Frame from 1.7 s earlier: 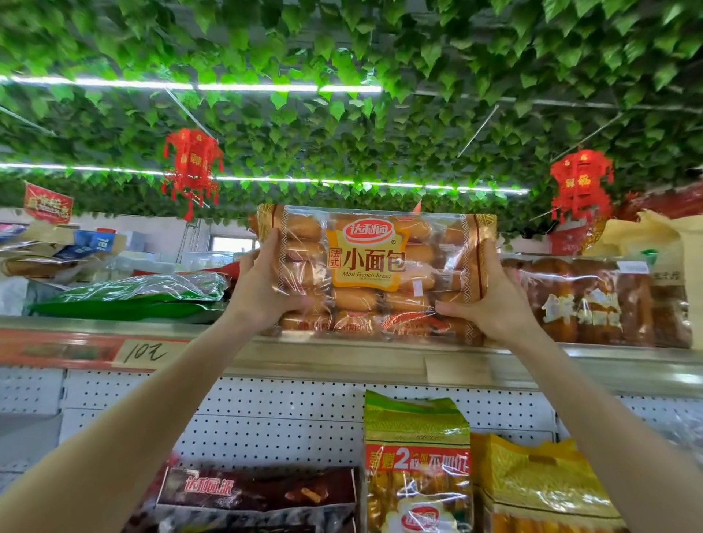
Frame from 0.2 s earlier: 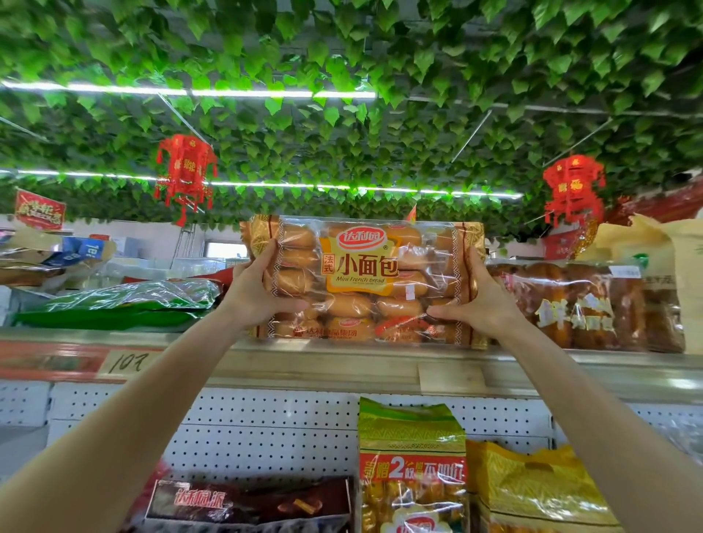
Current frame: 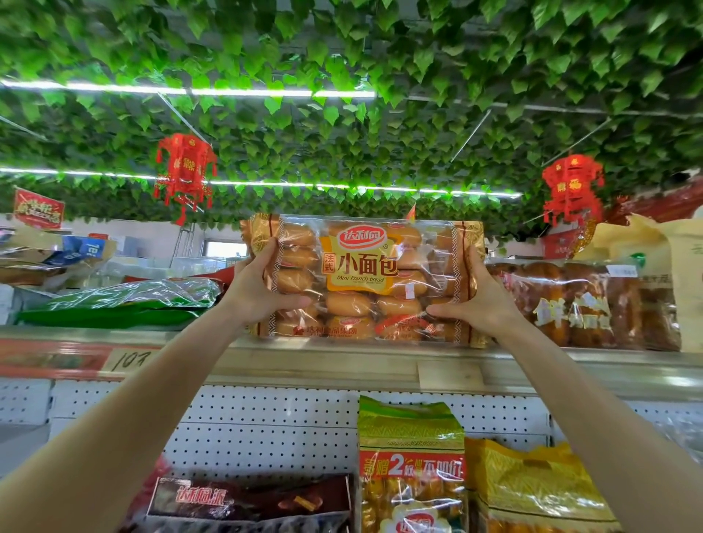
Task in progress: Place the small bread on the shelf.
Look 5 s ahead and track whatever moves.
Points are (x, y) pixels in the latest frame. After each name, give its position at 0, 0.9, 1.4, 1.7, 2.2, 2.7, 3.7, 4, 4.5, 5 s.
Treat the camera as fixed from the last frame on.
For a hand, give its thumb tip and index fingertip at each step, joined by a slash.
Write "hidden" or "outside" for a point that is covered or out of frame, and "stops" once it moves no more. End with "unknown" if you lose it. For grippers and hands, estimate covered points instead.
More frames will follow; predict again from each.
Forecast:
gold-edged pack of mini French bread: (364, 280) (364, 280) (362, 282) (362, 280) (360, 278) (342, 275) hidden hidden hidden hidden
left hand: (320, 304)/(273, 239) (320, 283)/(278, 235) (318, 290)/(273, 240) (313, 288)/(270, 240) (319, 274)/(278, 233) (430, 314)/(395, 265) unknown
right hand: (421, 309)/(471, 241) (422, 291)/(462, 242) (419, 296)/(465, 243) (423, 297)/(468, 247) (432, 277)/(477, 238) (514, 291)/(549, 257) unknown

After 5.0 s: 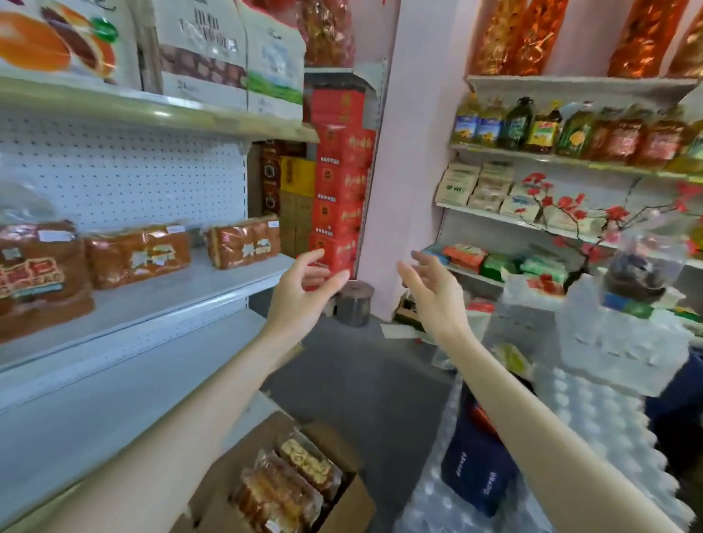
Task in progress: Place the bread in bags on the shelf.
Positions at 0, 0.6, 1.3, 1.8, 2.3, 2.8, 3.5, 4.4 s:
clear bag of brown bread with pale swirled edge: (309, 462) (309, 462) (309, 462) (309, 462) (309, 462) (303, 458) (303, 463) (301, 437)
left hand: (347, 268)/(329, 247) (269, 316)/(254, 315) (280, 410)/(267, 420) (294, 458)/(288, 466) (297, 465)/(291, 475) (296, 468)/(290, 476) (295, 471)/(291, 479) (294, 435)/(290, 453)
right hand: (401, 258)/(409, 247) (300, 300)/(300, 298) (295, 390)/(296, 391) (307, 438)/(310, 437) (314, 458)/(312, 450) (311, 459)/(314, 450) (307, 461)/(310, 463) (312, 422)/(318, 433)

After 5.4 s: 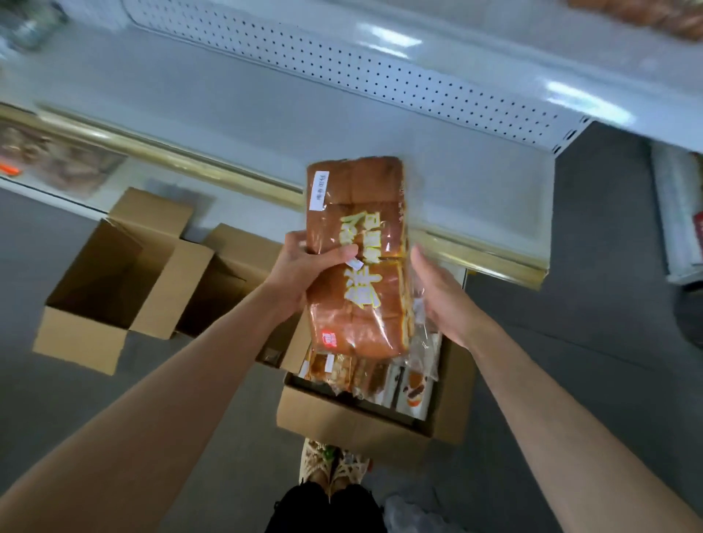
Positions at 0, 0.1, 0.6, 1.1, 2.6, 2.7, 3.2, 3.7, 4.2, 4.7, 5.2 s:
clear bag of brown bread with pale swirled edge: (358, 258) (365, 241) outside hidden hidden hidden hidden hidden hidden outside outside
left hand: (359, 254)/(337, 244) (363, 227)/(333, 215) outside unknown
right hand: (401, 239)/(379, 253) (405, 213)/(393, 222) outside unknown

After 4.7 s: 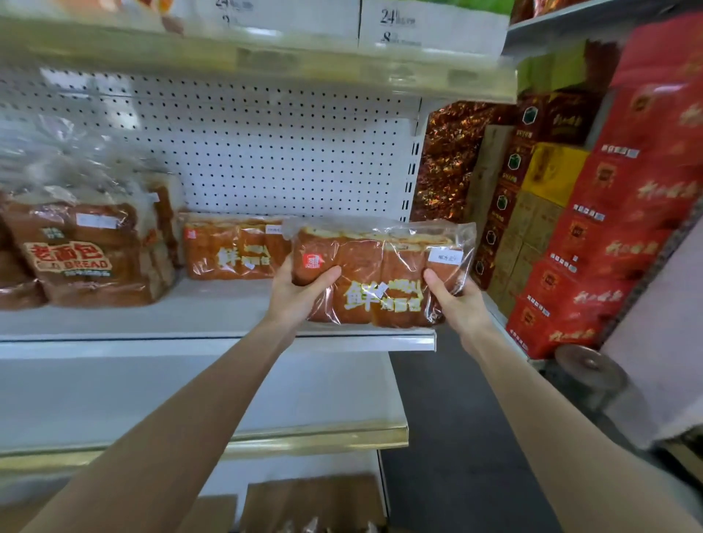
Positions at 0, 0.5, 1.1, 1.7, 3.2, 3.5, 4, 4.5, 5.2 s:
clear bag of brown bread with pale swirled edge: (380, 276) (384, 290) (372, 291) (369, 293) (366, 281) (366, 278) (367, 275) (366, 273) (360, 281)
left hand: (339, 270)/(319, 251) (348, 289)/(326, 271) (339, 289)/(319, 271) (330, 297)/(307, 278) (326, 285)/(316, 266) (327, 282)/(319, 266) (327, 280)/(319, 264) (327, 281)/(306, 261) (310, 364)/(289, 343)
right hand: (427, 272)/(431, 269) (419, 287)/(426, 278) (404, 291)/(412, 279) (405, 296)/(424, 275) (403, 283)/(411, 272) (402, 279)/(410, 269) (401, 277)/(411, 267) (401, 285)/(417, 269) (370, 363)/(388, 351)

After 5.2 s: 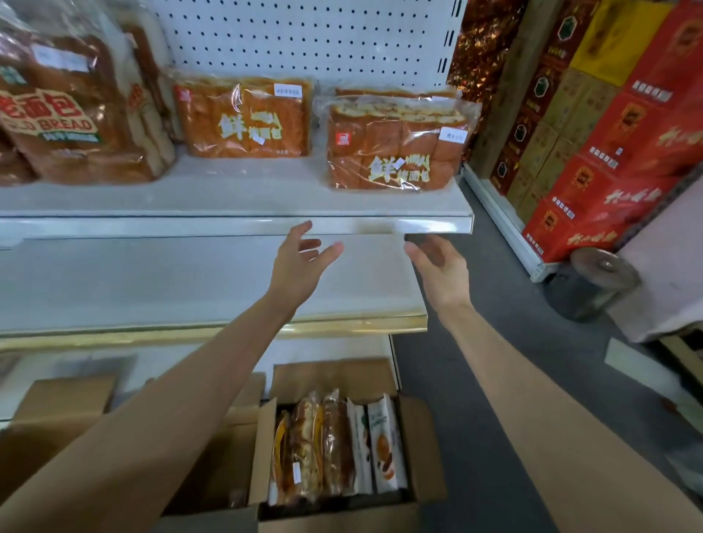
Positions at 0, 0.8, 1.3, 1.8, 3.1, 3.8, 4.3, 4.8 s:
clear bag of orange-brown bread: (337, 445) (337, 445) (337, 445) (337, 445) (338, 435) (330, 428) (324, 429) (325, 440)
left hand: (341, 240)/(314, 221) (317, 403)/(302, 397) (310, 442)/(301, 440) (313, 449)/(306, 452) (324, 443)/(316, 448) (326, 427)/(323, 426) (310, 438)/(317, 439) (313, 422)/(313, 426)
right hand: (408, 240)/(425, 231) (348, 394)/(358, 388) (335, 436)/(344, 435) (333, 452)/(342, 454) (348, 445)/(345, 441) (342, 431)/(344, 441) (334, 421)/(341, 430) (326, 440)/(342, 425)

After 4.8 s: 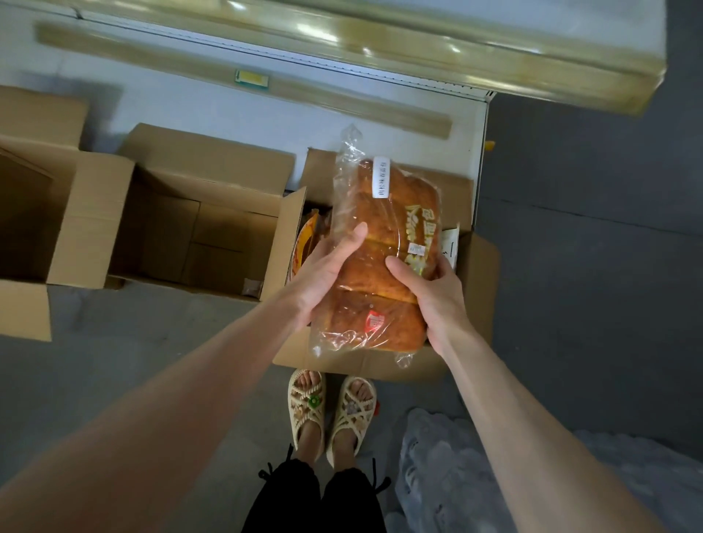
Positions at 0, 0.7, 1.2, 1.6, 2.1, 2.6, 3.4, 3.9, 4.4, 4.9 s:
clear bag of orange-brown bread: (379, 258) (395, 190) hidden hidden hidden hidden hidden hidden hidden hidden
left hand: (371, 224)/(362, 233) (368, 161)/(372, 173) unknown
right hand: (388, 260)/(412, 244) (461, 140)/(439, 152) unknown

